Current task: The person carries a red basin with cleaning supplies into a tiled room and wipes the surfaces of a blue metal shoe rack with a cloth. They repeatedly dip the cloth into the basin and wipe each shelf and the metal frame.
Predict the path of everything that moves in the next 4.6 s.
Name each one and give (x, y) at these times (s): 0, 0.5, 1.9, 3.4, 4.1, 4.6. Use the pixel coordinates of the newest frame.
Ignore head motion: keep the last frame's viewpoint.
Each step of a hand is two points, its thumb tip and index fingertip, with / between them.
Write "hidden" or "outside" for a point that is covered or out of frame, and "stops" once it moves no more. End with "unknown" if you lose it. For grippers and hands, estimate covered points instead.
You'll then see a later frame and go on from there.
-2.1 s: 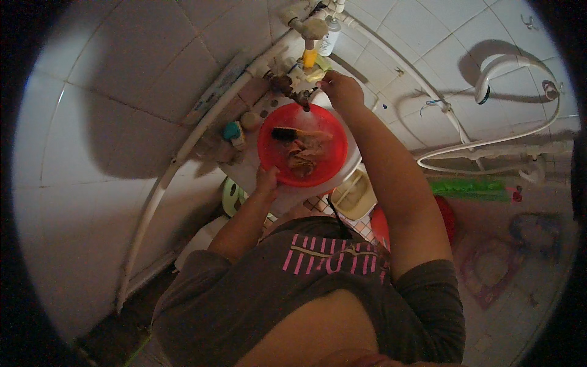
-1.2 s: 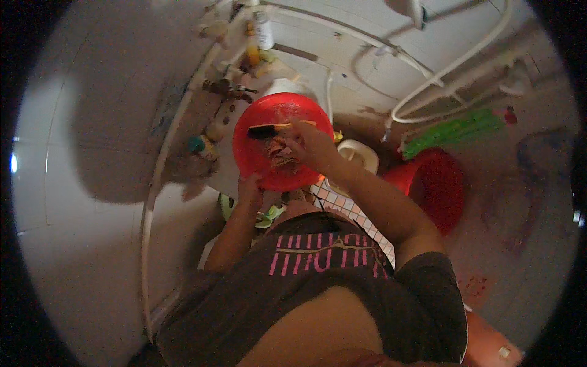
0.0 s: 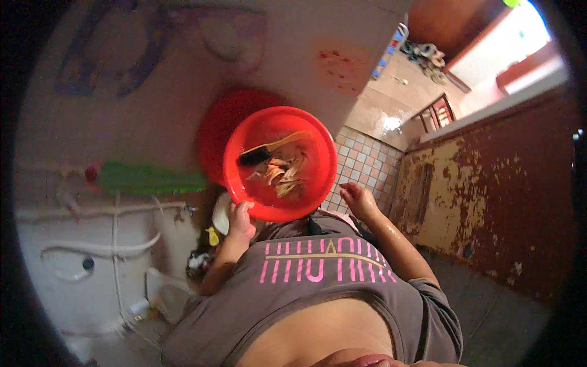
red plastic basin: (280, 163) (366, 146) (474, 78) (442, 32) (436, 39) (434, 43)
black-bristled brush with yellow handle: (271, 148) (368, 130) (472, 74) (440, 27) (432, 34) (429, 38)
beige and orange cloth: (284, 172) (364, 157) hidden (442, 34) (437, 42) (437, 45)
left hand: (249, 204)/(246, 193) (323, 155)/(326, 148) (502, 25)/(504, 32) (401, 57)/(393, 55) (475, 94)/(473, 100) (503, 103)/(505, 112)
right hand: (342, 191)/(342, 188) (406, 186)/(387, 189) (476, 100)/(474, 99) (459, 38)/(455, 38) (452, 42)/(447, 42) (451, 45)/(447, 45)

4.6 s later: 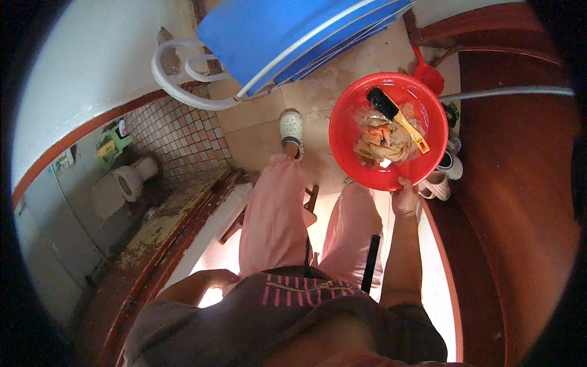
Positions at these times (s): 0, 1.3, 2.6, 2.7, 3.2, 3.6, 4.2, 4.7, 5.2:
red plastic basin: (388, 131) (393, 136) (383, 134) (386, 134) (380, 132) (374, 131) (385, 123) (396, 111) (384, 98)
black-bristled brush with yellow handle: (398, 117) (400, 121) (393, 116) (397, 118) (392, 114) (386, 113) (400, 106) (405, 90) (384, 76)
beige and orange cloth: (382, 141) (389, 142) (378, 143) (380, 143) (371, 139) (364, 140) (375, 130) (386, 123) (382, 124)
blue shoe rack with white metal frame: (293, 32) (293, 32) (293, 45) (290, 40) (313, 4) outside outside stops
left hand: (240, 288)/(237, 288) (242, 221)/(241, 205) (159, 85)/(161, 91) (154, 73)/(155, 79) outside outside (142, 14)/(156, 5) (231, 219)/(227, 217) (173, 266)/(170, 263)
right hand: (401, 178)/(407, 167) (405, 178)/(412, 164) (404, 183)/(413, 169) (404, 185)/(413, 170) (399, 192)/(406, 172) (394, 187)/(406, 165) (399, 181)/(407, 157) (415, 169)/(415, 147) (430, 174)/(426, 160)

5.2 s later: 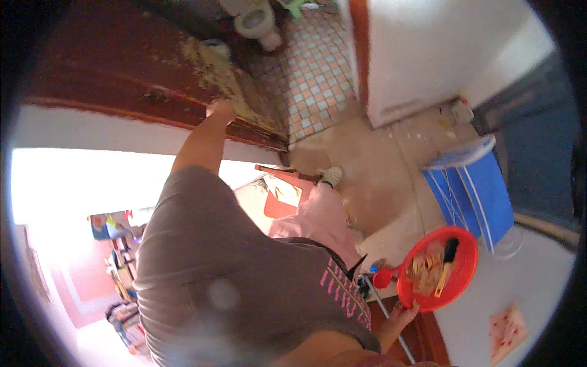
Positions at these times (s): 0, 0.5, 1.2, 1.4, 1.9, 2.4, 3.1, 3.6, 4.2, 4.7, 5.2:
red plastic basin: (437, 268) (449, 253) (478, 199) (489, 205) (477, 190) (483, 199) (490, 175) (511, 187) (491, 192) (477, 193) (470, 220)
black-bristled brush with yellow handle: (447, 265) (453, 249) (476, 184) (490, 189) (477, 176) (487, 181) (500, 144) (518, 165) (494, 172) (482, 168) (483, 195)
beige and orange cloth: (426, 271) (439, 256) (470, 209) (481, 217) (471, 205) (470, 204) (472, 190) (496, 203) (482, 208) (466, 208) (455, 233)
red-brown door with peeling paint: (165, 64) (165, 64) (149, 103) (151, 95) (158, 79) (197, 28) (317, 58) stops
small wooden chair: (284, 190) (284, 190) (284, 190) (284, 190) (284, 190) (284, 190) (284, 190) (284, 190) (277, 179) (269, 184) (277, 191)
left hand: (229, 114)/(226, 107) (205, 68)/(203, 63) (187, 38)/(193, 32) (178, 46)/(182, 36) (198, 46)/(195, 44) (245, 28)/(249, 20) (270, 64)/(275, 54) (261, 139)/(265, 132) (270, 152)/(270, 150) (263, 155)/(261, 155) (266, 168)/(265, 164)
right hand: (416, 300)/(417, 296) (423, 280)/(420, 274) (455, 233)/(453, 227) (468, 230)/(466, 226) (460, 227)/(458, 223) (456, 240)/(455, 239) (467, 232)/(468, 230) (488, 244)/(488, 241) (474, 240)/(476, 237) (465, 235)/(466, 232) (455, 259)/(457, 256)

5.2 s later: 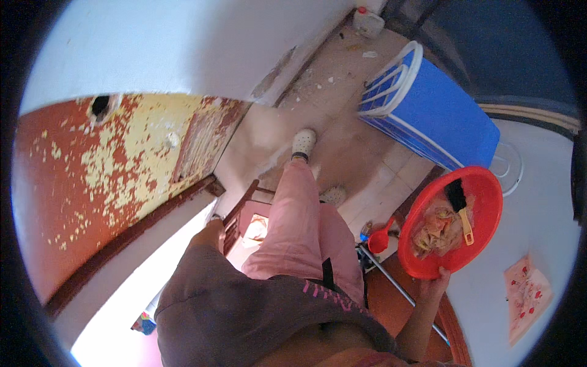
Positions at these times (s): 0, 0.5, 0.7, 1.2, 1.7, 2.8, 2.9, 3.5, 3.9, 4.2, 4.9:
red plastic basin: (450, 222) (436, 227) (425, 222) (390, 205) (383, 183) stops
black-bristled brush with yellow handle: (461, 210) (448, 221) (436, 214) (398, 198) (389, 178) stops
beige and orange cloth: (437, 230) (421, 236) (408, 227) (380, 209) (376, 184) (378, 180) (378, 180) (390, 190) stops
small wooden chair: (248, 225) (243, 212) (235, 204) (293, 207) (315, 201) (315, 201) (315, 201) (315, 201) (315, 201) (315, 201) hidden
left hand: (224, 229)/(221, 224) (237, 218)/(231, 213) (257, 192)/(251, 192) (243, 218)/(245, 216) (367, 176)/(372, 172) (362, 172)/(368, 166) (362, 171)/(367, 166) (397, 185)/(392, 189) (398, 185)/(400, 192) stops
right hand: (441, 268)/(445, 250) (422, 269)/(423, 256) (414, 260)/(415, 247) (386, 241)/(389, 234) (378, 206)/(380, 201) (383, 180)/(391, 183) (384, 181)/(390, 183) (391, 191)/(389, 189) (403, 190)/(411, 197) (399, 193)/(398, 189) (404, 193)/(399, 189)

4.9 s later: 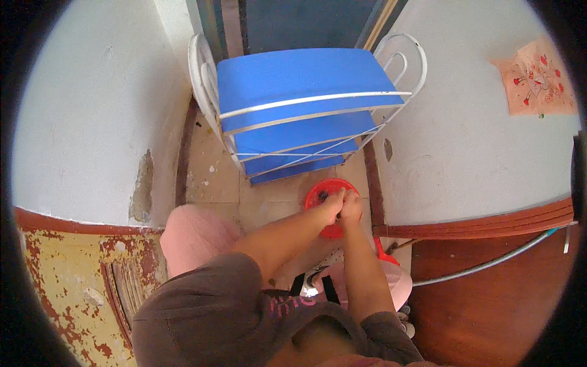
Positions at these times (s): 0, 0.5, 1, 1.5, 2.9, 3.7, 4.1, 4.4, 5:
beige and orange cloth: (341, 206) (362, 211) (353, 165) (266, 114) (388, 128) (287, 193) (308, 206) (356, 77) (329, 64)
blue shoe rack with white metal frame: (305, 96) (305, 96) (304, 96) (305, 90) (304, 115) (303, 121) (299, 127) (307, 129) (291, 130)
left hand: (342, 189)/(350, 197) (280, 143)/(279, 129) (206, 56)/(192, 42) (204, 59)/(191, 42) (220, 153)/(186, 121) (234, 175)/(189, 142) (234, 187)/(182, 143) (211, 155)/(207, 112) (239, 192)/(233, 175)
right hand: (351, 190)/(344, 193) (384, 212)/(368, 199) (366, 165)/(366, 155) (242, 127)/(247, 115) (413, 119)/(405, 109) (282, 177)/(280, 179) (303, 185)/(308, 185) (345, 90)/(355, 68) (319, 64)/(328, 56)

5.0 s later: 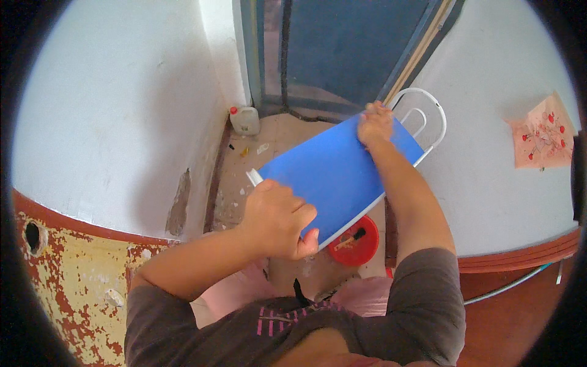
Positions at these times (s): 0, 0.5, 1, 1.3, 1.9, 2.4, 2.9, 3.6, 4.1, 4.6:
beige and orange cloth: (371, 115) (331, 123) (331, 156) (357, 147) (392, 173) (419, 170) (391, 153) (358, 248) (359, 136) (303, 139)
blue shoe rack with white metal frame: (339, 179) (341, 172) (348, 189) (348, 194) (367, 201) (370, 193) (366, 190) (363, 199) (359, 193) (369, 184)
left hand: (307, 233)/(304, 220) (303, 227)/(307, 212) (301, 217)/(300, 212) (298, 215)/(299, 208) (308, 213)/(310, 208) (305, 212)/(301, 207) (298, 219)/(296, 212) (297, 208)/(296, 203) (299, 213)/(300, 206) (299, 221)/(306, 211)
right hand: (362, 115)/(370, 107) (328, 129)/(321, 122) (334, 182)/(332, 169) (348, 160)/(348, 145) (397, 145)/(396, 134) (410, 168)/(415, 158) (383, 171)/(387, 152) (376, 240)/(368, 238) (341, 137)/(341, 126) (299, 158)/(291, 140)

